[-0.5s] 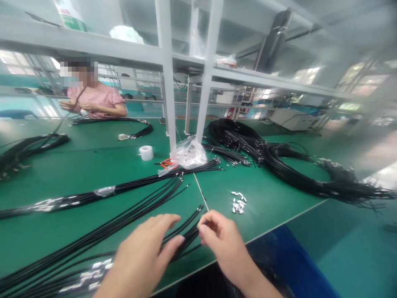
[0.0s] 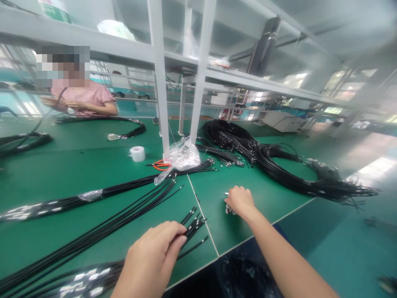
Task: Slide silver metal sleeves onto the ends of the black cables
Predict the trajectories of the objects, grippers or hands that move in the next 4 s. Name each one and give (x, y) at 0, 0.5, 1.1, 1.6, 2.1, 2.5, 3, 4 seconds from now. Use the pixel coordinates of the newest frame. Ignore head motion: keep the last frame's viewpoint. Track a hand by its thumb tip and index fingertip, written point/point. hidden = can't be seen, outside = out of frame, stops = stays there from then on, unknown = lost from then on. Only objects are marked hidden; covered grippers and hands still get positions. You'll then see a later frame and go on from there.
small silver sleeve: hidden hidden (201, 239) (186, 241) (135, 269) (92, 293) hidden hidden
long black cable: (191, 229) (197, 229) (195, 240) (182, 245) (191, 241) (189, 243) (190, 234) hidden
left hand: (182, 237)/(185, 240) (186, 240)/(198, 236) (183, 248)/(198, 248) (183, 247)/(191, 231) (186, 255)/(184, 254) outside (107, 233)/(109, 239) (178, 250)/(190, 242)
right hand: (225, 197)/(229, 198) (210, 220)/(208, 221) (203, 236)/(201, 240) (189, 238)/(189, 237) (193, 230)/(199, 248) (199, 225)/(205, 243) (211, 210)/(208, 212) (214, 204)/(212, 208)

